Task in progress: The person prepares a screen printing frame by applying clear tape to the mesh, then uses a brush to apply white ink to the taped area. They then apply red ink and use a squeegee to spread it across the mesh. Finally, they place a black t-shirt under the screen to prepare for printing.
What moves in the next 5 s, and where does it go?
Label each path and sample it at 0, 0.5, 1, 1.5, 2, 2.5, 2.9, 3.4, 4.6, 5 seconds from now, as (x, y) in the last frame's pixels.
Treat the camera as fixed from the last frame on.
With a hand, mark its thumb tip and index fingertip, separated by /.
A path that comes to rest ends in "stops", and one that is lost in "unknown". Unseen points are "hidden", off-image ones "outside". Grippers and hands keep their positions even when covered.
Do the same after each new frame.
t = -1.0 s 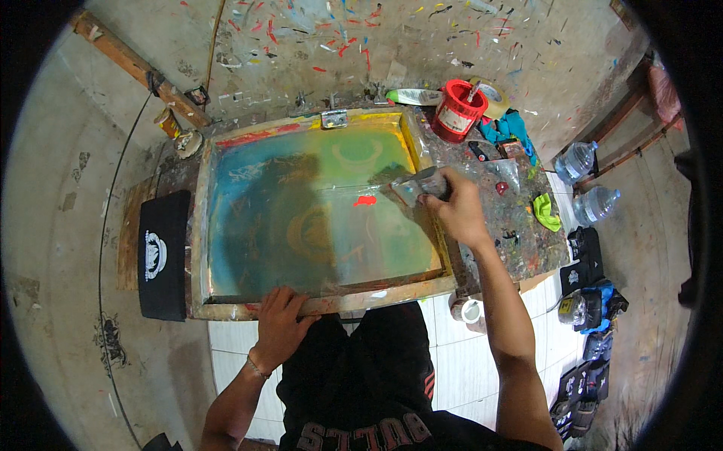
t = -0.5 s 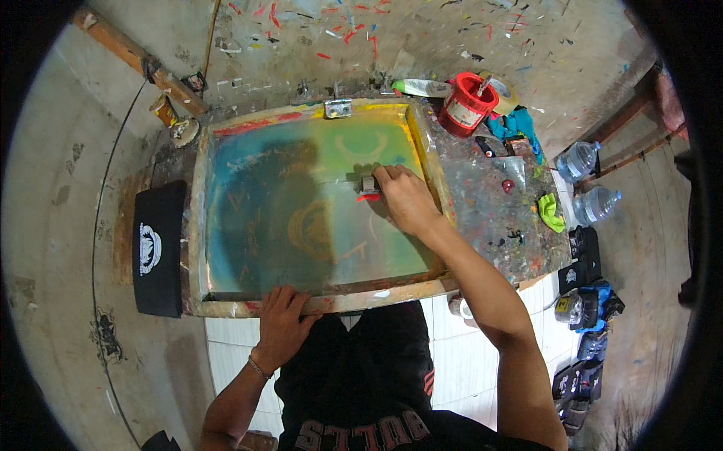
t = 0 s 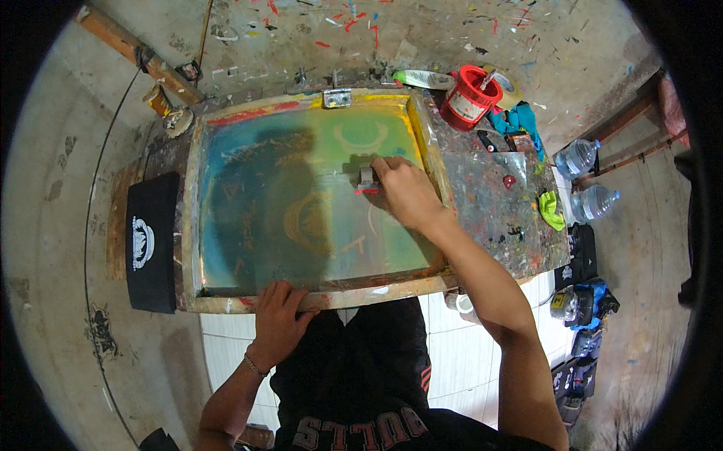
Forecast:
wooden screen printing frame: (314, 201) (317, 202) (322, 206) (252, 131) (240, 80) (231, 83) (288, 61) (258, 62) (259, 63) (245, 66)
small squeegee: (372, 177) (374, 225) (384, 269) hidden hidden hidden hidden hidden hidden hidden
left hand: (314, 314)/(305, 293) (313, 312)/(304, 293) (313, 313)/(301, 289) (219, 210)/(205, 204) (341, 254)/(338, 256) (167, 272)/(156, 270) (148, 301)/(157, 297) (145, 292)/(155, 293) (136, 288)/(148, 286) (144, 273)/(149, 268)
right hand: (380, 190)/(379, 168) (388, 235)/(387, 221) (392, 295)/(388, 266) (353, 27)/(447, 86) outside/(433, 6) outside outside/(454, 24) outside outside outside

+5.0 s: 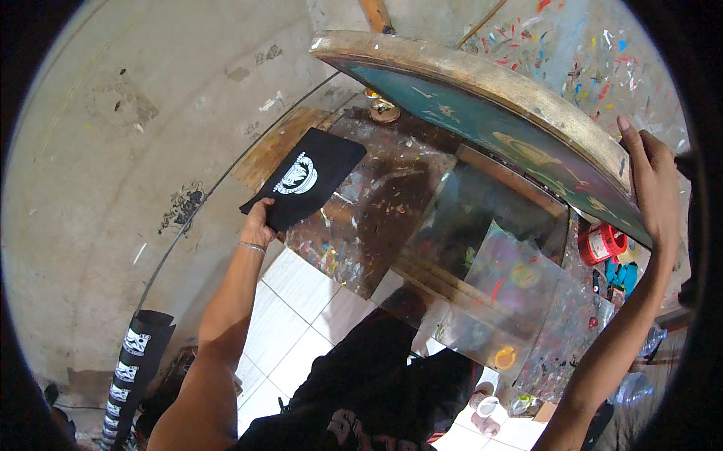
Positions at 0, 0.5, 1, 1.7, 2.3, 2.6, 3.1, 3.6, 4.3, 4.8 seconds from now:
wooden screen printing frame: (497, 122) (503, 121) (503, 122) (493, 118) (491, 118) (495, 117) (504, 118) (510, 125) (523, 133) (558, 149)
stack of black printed fabric pieces: (305, 178) (291, 184) (241, 245) (285, 199) (313, 180) (308, 175) stops
black fabric piece with white logo: hidden hidden hidden hidden hidden hidden (308, 169) (398, 264) stops
left hand: (272, 198)/(279, 198) (260, 199)/(257, 192) (212, 224)/(228, 203) (292, 164)/(310, 153) (327, 141)/(331, 117) (324, 196)/(313, 178) (319, 192)/(315, 188) (422, 298)/(416, 291) (334, 295)/(323, 287) (342, 288)/(345, 290)
right hand: (621, 123)/(633, 150) (620, 118)/(631, 154) (621, 116)/(635, 158) (630, 120)/(640, 153) (640, 131)/(647, 139) (631, 125)/(641, 134) (623, 110)/(637, 152) (620, 109)/(627, 142) (619, 104)/(636, 169) (625, 117)/(637, 179)

